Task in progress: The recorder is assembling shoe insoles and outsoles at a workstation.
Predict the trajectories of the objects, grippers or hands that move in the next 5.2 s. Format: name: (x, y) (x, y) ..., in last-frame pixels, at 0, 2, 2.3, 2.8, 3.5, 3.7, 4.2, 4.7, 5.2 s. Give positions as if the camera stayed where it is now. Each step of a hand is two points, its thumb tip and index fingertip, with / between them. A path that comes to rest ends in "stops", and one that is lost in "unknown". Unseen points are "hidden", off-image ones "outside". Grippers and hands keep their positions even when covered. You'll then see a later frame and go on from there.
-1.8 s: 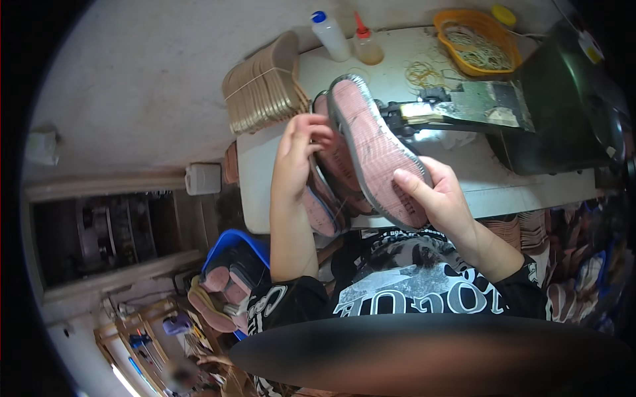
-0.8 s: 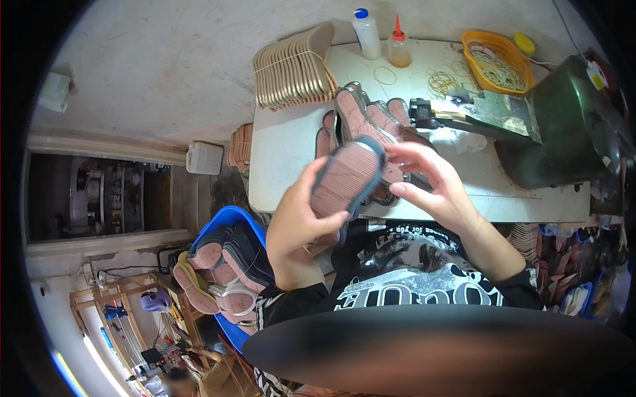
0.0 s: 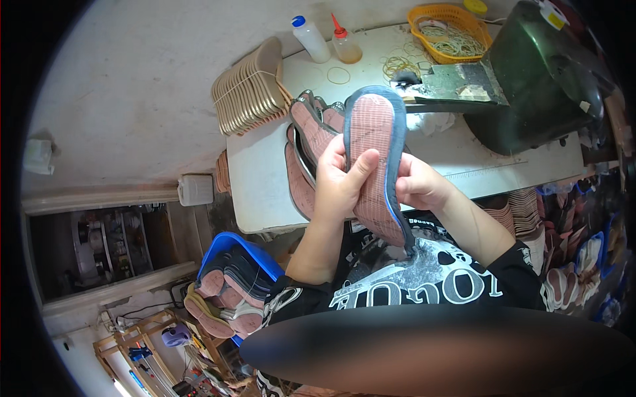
pink insole with grey edging: (376, 169) (375, 106) (376, 97) (366, 91) (366, 140) (391, 147) (395, 127) (390, 111) (384, 94)
left hand: (374, 151)/(370, 134) (364, 58)/(347, 64) (376, 97)/(389, 66) (374, 92)/(366, 79) (382, 95)/(362, 115) (385, 94)/(369, 125) (378, 101)/(353, 121) (364, 73)/(347, 97) (381, 91)/(388, 72)
right hand: (394, 182)/(369, 169) (389, 143)/(376, 153) (383, 116)/(368, 127) (390, 99)/(370, 111) (395, 94)/(386, 111) (387, 139)/(380, 139) (403, 134)/(397, 142) (402, 149)/(389, 159) (389, 103)/(375, 118)

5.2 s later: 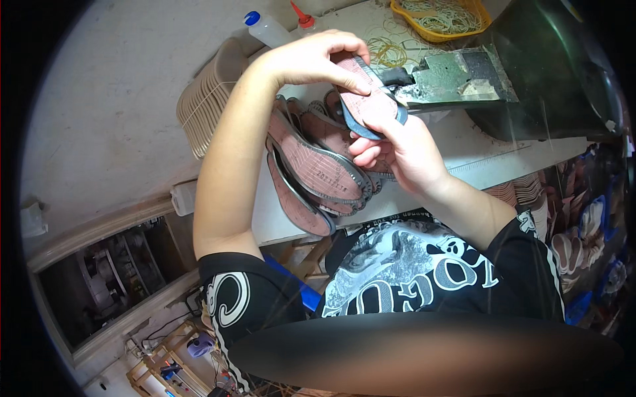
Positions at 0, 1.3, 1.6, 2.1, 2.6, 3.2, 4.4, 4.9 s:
pink insole with grey edging: (368, 99) (408, 155) (389, 125) (294, 164) (307, 178) stops
pink insole with grey edging: (294, 201) (294, 201) (294, 201) (294, 201) (252, 213) (379, 179) (368, 114) (362, 113)
left hand: (363, 93)/(369, 63) (377, 99)/(348, 142) (356, 71)/(330, 107) (252, 180)/(261, 176) (248, 209)/(231, 202) (370, 192)/(374, 162) (354, 69)/(332, 67) (334, 45)/(300, 49)
right hand: (374, 111)/(359, 127) (430, 178)/(415, 179) (414, 131)/(398, 141) (318, 191)/(312, 160) (331, 215)/(315, 178) (386, 209)/(363, 192) (398, 144)/(383, 142) (376, 148)/(360, 161)

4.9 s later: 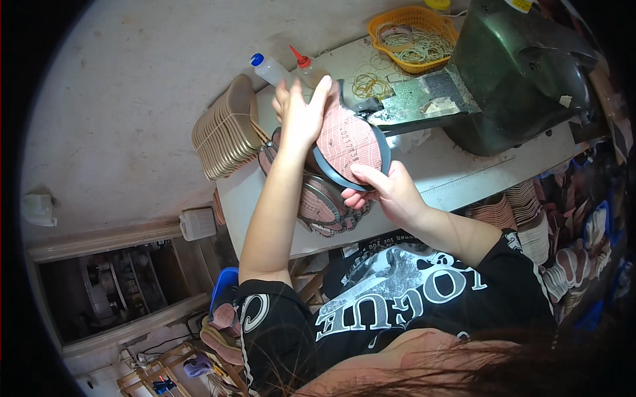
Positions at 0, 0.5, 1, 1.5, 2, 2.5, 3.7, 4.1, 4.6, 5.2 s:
pink insole with grey edging: (348, 139) (333, 127) (321, 136) (359, 173) (360, 154) (354, 136) (333, 144) (342, 183) (376, 165) (316, 169)
left hand: (326, 84)/(300, 87) (336, 122)/(327, 102) (334, 126)/(311, 123) (349, 129)/(342, 160) (341, 132)/(325, 151) (328, 103)/(319, 124) (347, 131)/(327, 139) (352, 130)/(341, 155) (344, 122)/(324, 158) (305, 154)/(312, 143)
right hand: (358, 166)/(347, 180) (353, 137)/(338, 151) (355, 130)/(338, 144) (363, 170)/(356, 175) (368, 157)/(365, 165) (368, 174)/(358, 181) (363, 123)/(346, 135) (366, 123)/(352, 141) (400, 175)/(391, 178) (336, 193)/(329, 190)

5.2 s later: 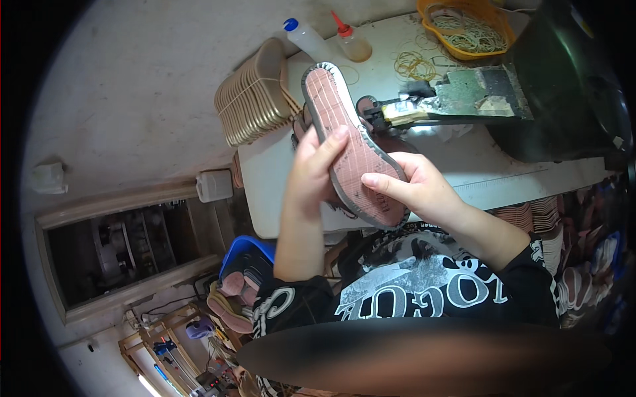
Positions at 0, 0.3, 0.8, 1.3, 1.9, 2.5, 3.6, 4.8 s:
pink insole with grey edging: (350, 147) (342, 152) (365, 163) (370, 168) (371, 160) (370, 164) (372, 166) (401, 115)
left hand: (340, 129)/(348, 118) (356, 160)/(360, 146) (366, 161)/(369, 145) (374, 168)/(370, 143) (388, 170)/(376, 140) (389, 166)/(367, 139) (393, 166)/(394, 151) (382, 63)/(365, 81)
right hand: (372, 177)/(363, 172) (388, 167)/(394, 160) (408, 160)/(414, 158) (415, 186)/(417, 162) (426, 178)/(430, 164) (429, 153)/(436, 148) (418, 174)/(422, 170) (423, 140)/(409, 147)

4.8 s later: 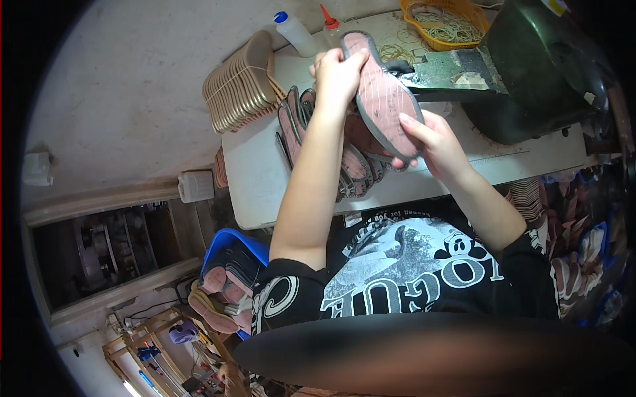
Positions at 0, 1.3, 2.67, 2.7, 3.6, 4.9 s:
pink insole with grey edging: (383, 99) (306, 151) hidden hidden hidden hidden
stack of grey-edged insoles: hidden (301, 164) (286, 178) (288, 177) (285, 183) (283, 174)
pink insole with grey edging: hidden hidden (290, 147) (290, 147) (306, 157) (313, 168)
left hand: (365, 53)/(348, 71) (311, 172)/(300, 156) (292, 172)/(286, 180) (290, 173)/(284, 180) (283, 182)/(275, 182) (285, 160)/(277, 166)
right hand: (404, 118)/(391, 126) (327, 170)/(328, 127) (305, 211)/(297, 162) (304, 214)/(302, 162) (318, 175)/(316, 146) (304, 143)/(293, 149)

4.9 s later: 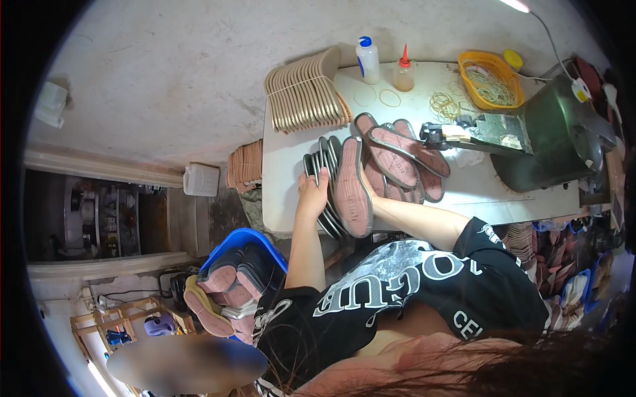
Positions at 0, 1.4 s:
pink insole with grey edging: (400, 145) (345, 105)
left hand: (332, 174)/(316, 178) (342, 186)/(332, 163)
right hand: (351, 162)/(338, 165) (342, 112)/(354, 106)

